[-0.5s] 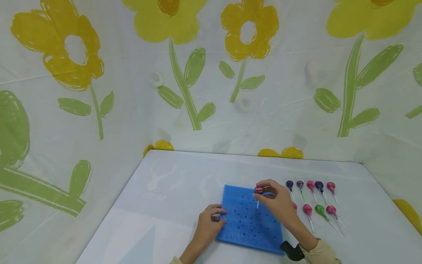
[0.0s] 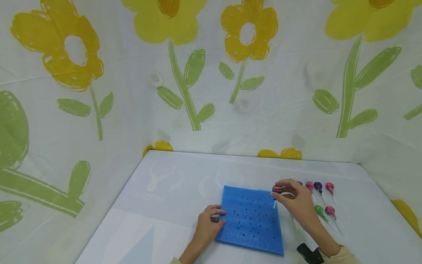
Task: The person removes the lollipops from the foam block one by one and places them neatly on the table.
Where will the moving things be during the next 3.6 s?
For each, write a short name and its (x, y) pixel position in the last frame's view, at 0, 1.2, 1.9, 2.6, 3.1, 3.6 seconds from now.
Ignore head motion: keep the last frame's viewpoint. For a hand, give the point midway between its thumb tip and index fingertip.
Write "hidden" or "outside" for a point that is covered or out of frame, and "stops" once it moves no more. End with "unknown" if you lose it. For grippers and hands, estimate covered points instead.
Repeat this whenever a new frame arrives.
dark purple wrapped lollipop: (276, 191) (316, 191) (336, 193) (344, 199) (344, 204) (343, 209)
right hand: (273, 189) (315, 189) (333, 191) (341, 195) (342, 201) (341, 206)

